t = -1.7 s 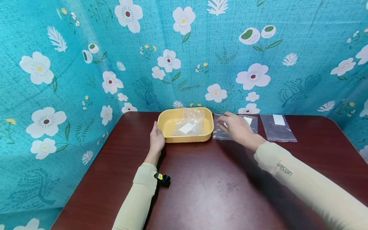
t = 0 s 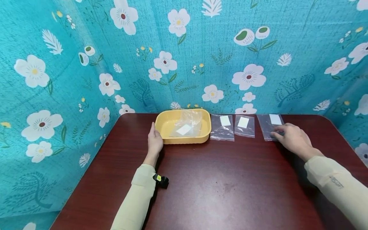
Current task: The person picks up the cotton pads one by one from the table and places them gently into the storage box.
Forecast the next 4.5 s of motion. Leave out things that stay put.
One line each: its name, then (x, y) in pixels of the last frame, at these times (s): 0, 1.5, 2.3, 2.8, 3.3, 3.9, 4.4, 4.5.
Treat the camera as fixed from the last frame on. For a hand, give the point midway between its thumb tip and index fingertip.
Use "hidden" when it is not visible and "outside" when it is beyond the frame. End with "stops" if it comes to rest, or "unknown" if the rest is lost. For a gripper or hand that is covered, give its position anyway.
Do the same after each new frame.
cotton pad in large clear zip bag: (272, 126) (272, 126) (273, 127) (274, 125) (276, 124) (273, 122) (271, 119) (272, 118)
right hand: (277, 134) (276, 137) (278, 136) (280, 135) (286, 133) (286, 129) (288, 126) (288, 125)

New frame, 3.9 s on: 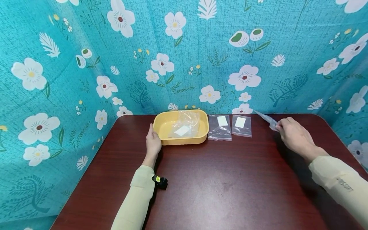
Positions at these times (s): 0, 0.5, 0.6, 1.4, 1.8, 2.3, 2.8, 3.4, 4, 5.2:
cotton pad in large clear zip bag: (268, 120) (267, 117) (267, 117) (267, 110) (265, 110) (257, 112) (241, 112) (219, 114) (199, 115) (185, 126)
right hand: (281, 127) (283, 125) (283, 124) (287, 118) (286, 118) (277, 119) (259, 117) (236, 118) (215, 117) (200, 122)

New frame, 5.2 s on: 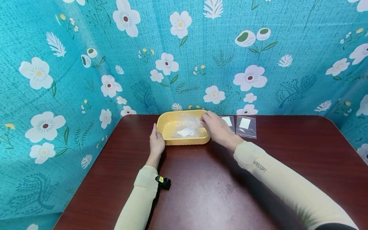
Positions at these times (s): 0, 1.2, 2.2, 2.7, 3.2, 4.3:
right hand: (204, 122) (204, 128) (249, 129) (255, 131) (252, 130) (252, 132)

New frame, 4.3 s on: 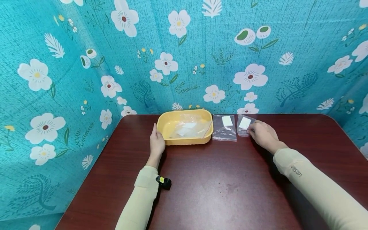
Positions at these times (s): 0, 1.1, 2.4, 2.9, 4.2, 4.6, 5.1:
cotton pad in small clear zip bag: (246, 126) (247, 124) (245, 114) (220, 114) (190, 123) (190, 127) (191, 128)
right hand: (252, 131) (256, 125) (254, 114) (228, 113) (198, 122) (198, 124) (217, 118)

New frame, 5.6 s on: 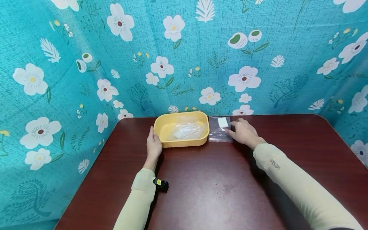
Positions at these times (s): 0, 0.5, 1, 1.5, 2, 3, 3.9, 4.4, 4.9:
cotton pad in medium clear zip bag: (220, 128) (220, 128) (227, 128) (229, 130) (231, 129) (237, 117) (221, 118) (197, 122) (196, 128)
right hand: (232, 128) (232, 131) (233, 133) (232, 136) (233, 134) (235, 123) (219, 120) (201, 123) (202, 126)

